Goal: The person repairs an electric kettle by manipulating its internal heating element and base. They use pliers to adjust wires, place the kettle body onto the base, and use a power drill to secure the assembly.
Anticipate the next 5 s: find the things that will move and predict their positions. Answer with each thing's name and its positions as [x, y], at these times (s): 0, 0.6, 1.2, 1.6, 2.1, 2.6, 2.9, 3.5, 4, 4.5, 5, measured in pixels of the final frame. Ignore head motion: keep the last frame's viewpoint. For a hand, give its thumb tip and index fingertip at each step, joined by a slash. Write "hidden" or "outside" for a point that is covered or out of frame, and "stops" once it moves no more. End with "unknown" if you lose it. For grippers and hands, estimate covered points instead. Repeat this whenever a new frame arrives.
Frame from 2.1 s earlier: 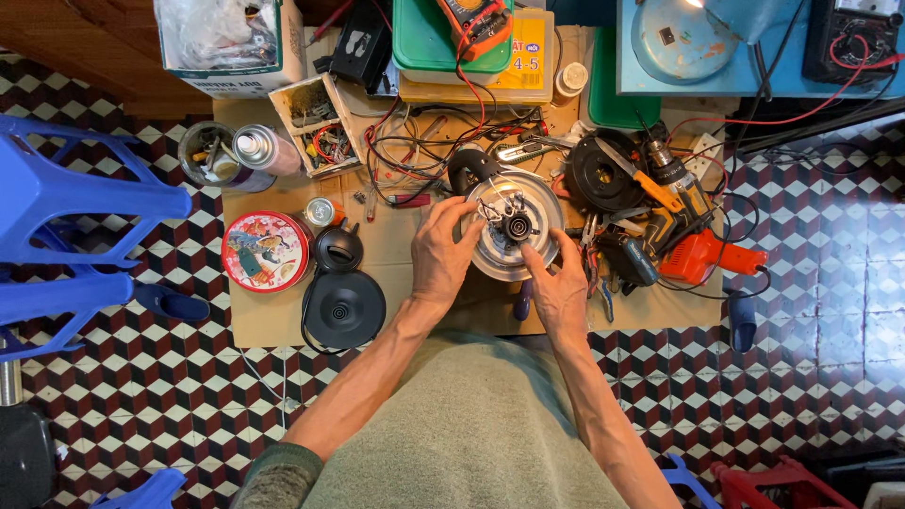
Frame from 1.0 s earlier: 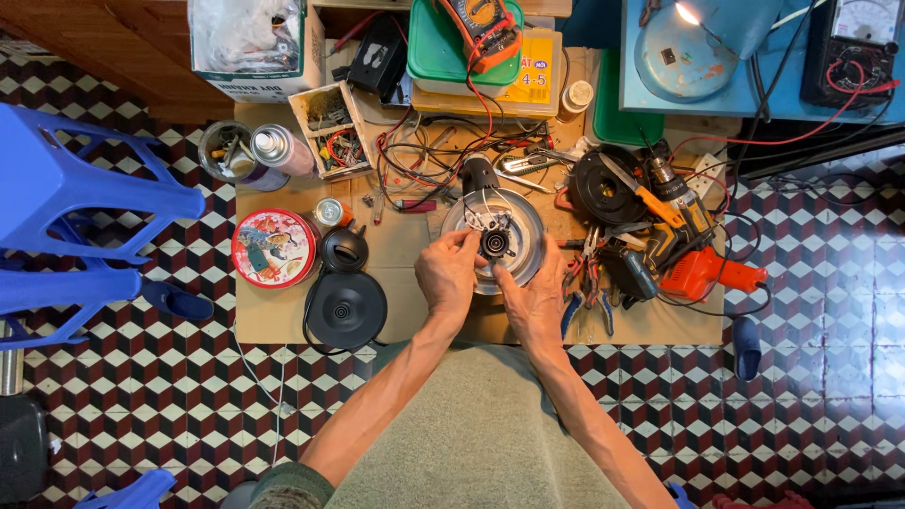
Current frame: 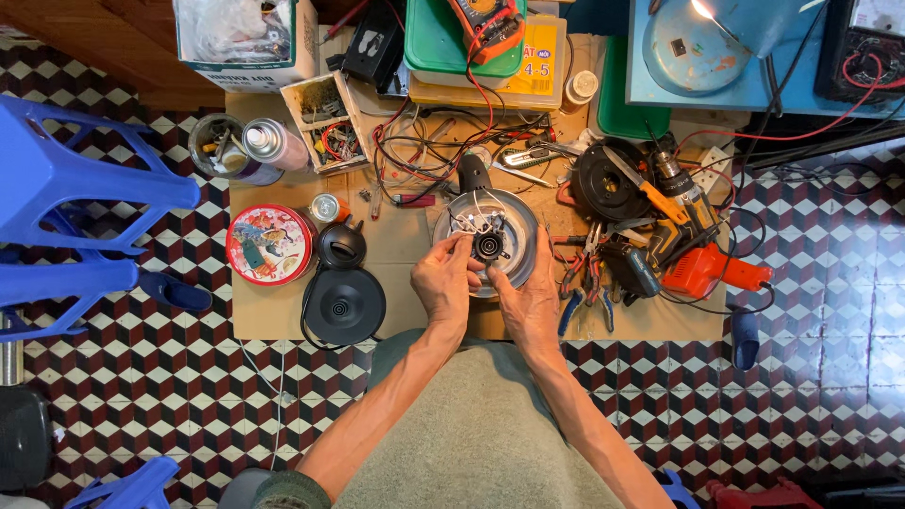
stainless steel electric kettle: [485, 240] [487, 242] [489, 241] [495, 241] [498, 240] [504, 244] [507, 240] [505, 239] [508, 247] [517, 242] [511, 237]
left hand: [467, 235]/[469, 233] [470, 238]/[471, 237] [468, 240]/[476, 236] [464, 208]/[462, 179] [453, 229]/[440, 194] [456, 227]/[461, 198] [464, 210]/[470, 188] [460, 211]/[467, 189] [519, 205]/[501, 177] [513, 226]/[491, 192] [492, 216]/[487, 203]
right hand: [492, 270]/[542, 227] [493, 271]/[546, 227] [501, 268]/[548, 231] [504, 267]/[552, 230] [510, 264]/[555, 231] [526, 263]/[530, 252] [526, 266]/[527, 256] [518, 264]/[521, 254] [518, 274]/[525, 264] [586, 232]/[602, 215] [626, 213]/[642, 214]

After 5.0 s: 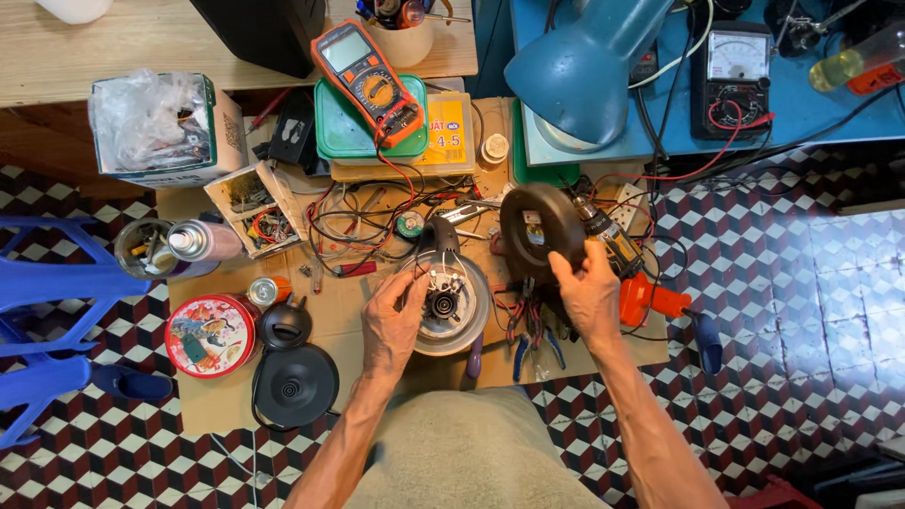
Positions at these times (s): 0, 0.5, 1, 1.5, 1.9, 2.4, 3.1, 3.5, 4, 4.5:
round black kettle bottom cover: [542, 233] [522, 264] [357, 325] [342, 318] [354, 302] [357, 279] [372, 281] [378, 282] [435, 280] [442, 277]
left hand: [426, 281]/[423, 268] [395, 287]/[388, 252] [288, 315]/[362, 274] [346, 306]/[383, 284] [372, 299]/[401, 276] [361, 291]/[397, 271] [376, 286]/[395, 278] [388, 296]/[405, 285] [395, 291]/[399, 269] [396, 303]/[404, 278]
right hand: [554, 256]/[571, 254] [573, 307]/[561, 298] [395, 390]/[394, 365] [353, 394]/[351, 364] [353, 368]/[362, 336] [446, 243]/[431, 239] [413, 286]/[413, 280] [409, 289]/[409, 281] [419, 296]/[417, 274] [429, 297]/[421, 278]

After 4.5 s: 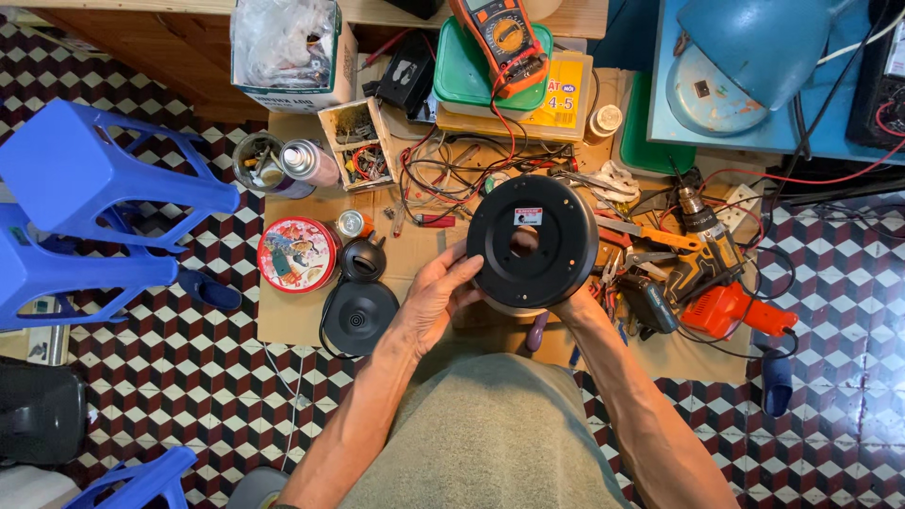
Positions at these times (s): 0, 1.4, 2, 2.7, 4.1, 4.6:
round black kettle bottom cover: [530, 242] [524, 258] [525, 272] [534, 269] [429, 246] [447, 238]
left hand: [476, 260]/[484, 238] [462, 253]/[478, 241] [462, 250]/[481, 234] [488, 268]/[493, 235] [426, 246]/[460, 237] [441, 252]/[457, 251]
right hand: [505, 263]/[500, 243] [568, 287]/[575, 259] [562, 307]/[559, 281] [570, 303]/[575, 275] [492, 258]/[483, 251] [471, 264]/[472, 251]

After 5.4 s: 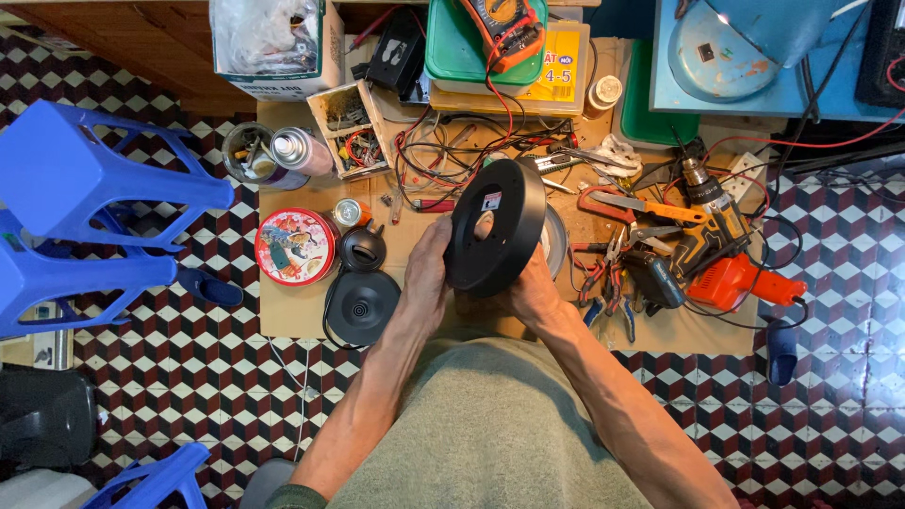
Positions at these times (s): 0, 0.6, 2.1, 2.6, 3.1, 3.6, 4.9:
round black kettle bottom cover: [496, 228] [521, 227] [542, 243] [541, 248] [532, 251] [524, 254] [499, 249]
left hand: [445, 222]/[465, 212] [457, 241]/[465, 213] [483, 251]/[484, 215] [488, 253]/[487, 216] [486, 236]/[496, 212] [482, 241]/[482, 215] [450, 237]/[453, 224]
right hand: [480, 249]/[481, 230] [499, 246]/[499, 213] [572, 273]/[561, 262] [571, 267]/[585, 240] [558, 268]/[578, 247] [568, 266]/[576, 252] [532, 268]/[557, 240]

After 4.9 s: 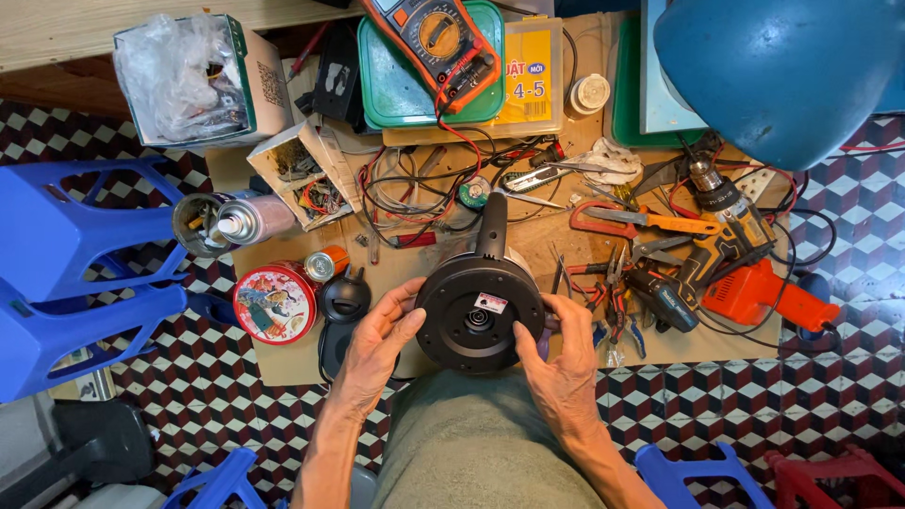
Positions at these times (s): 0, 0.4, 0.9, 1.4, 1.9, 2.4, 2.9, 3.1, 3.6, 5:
stainless steel electric kettle: [484, 283] [484, 283] [484, 283] [484, 283] [483, 294] [487, 307] [528, 253] [526, 256] stops
round black kettle bottom cover: [479, 314] [479, 313] [478, 323] [484, 325] [476, 330] [488, 363] [480, 336] [486, 336] [479, 342] [461, 324]
left hand: [420, 314]/[427, 284] [420, 312]/[428, 282] [414, 309]/[431, 278] [411, 312]/[432, 282] [405, 316]/[425, 288] [441, 353]/[453, 310] [478, 372]/[504, 357] [482, 375]/[505, 356] [488, 382]/[505, 346] [453, 349]/[461, 340]
right hand: [519, 330]/[545, 295] [519, 326]/[545, 288] [542, 319]/[547, 298] [564, 316]/[543, 291] [522, 214]/[524, 223] [499, 245]/[522, 253] [579, 303]/[566, 301] [576, 302]/[564, 301] [509, 377]/[514, 352] [484, 364]/[473, 344]

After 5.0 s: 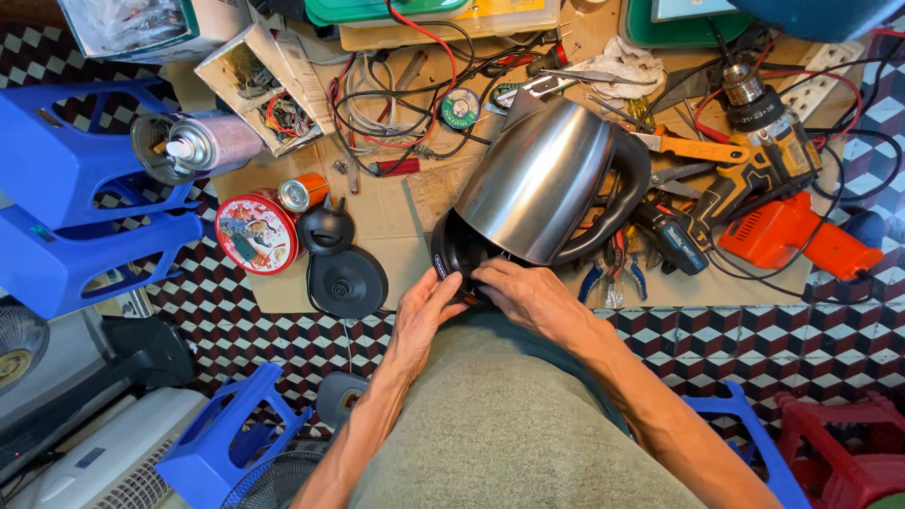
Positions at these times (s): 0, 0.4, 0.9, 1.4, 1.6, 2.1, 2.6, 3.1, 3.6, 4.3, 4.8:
stainless steel electric kettle: [543, 184] [543, 184] [543, 184] [543, 184] [543, 184] [543, 184] [543, 184] [543, 184] [549, 193] [478, 217] [497, 207]
round black kettle bottom cover: [464, 252] [456, 249] [446, 247] [443, 246] [443, 247] [439, 241] [441, 240] [445, 242] [487, 238] [432, 245] [487, 207]
left hand: [454, 278]/[465, 268] [439, 271]/[453, 257] [424, 267]/[439, 252] [425, 267]/[437, 250] [430, 275]/[430, 247] [441, 288]/[445, 264] [435, 282]/[443, 276] [439, 284]/[447, 275] [481, 265]/[484, 250] [437, 248]/[449, 227] [397, 218]/[409, 155]
right hand: [485, 295]/[474, 274] [476, 294]/[460, 276] [466, 291]/[451, 274] [452, 287]/[454, 273] [451, 284]/[454, 275] [446, 273]/[446, 267] [447, 269]/[444, 269] [450, 273]/[448, 270] [580, 286]/[585, 253] [532, 285]/[529, 248] [551, 269]/[554, 257]

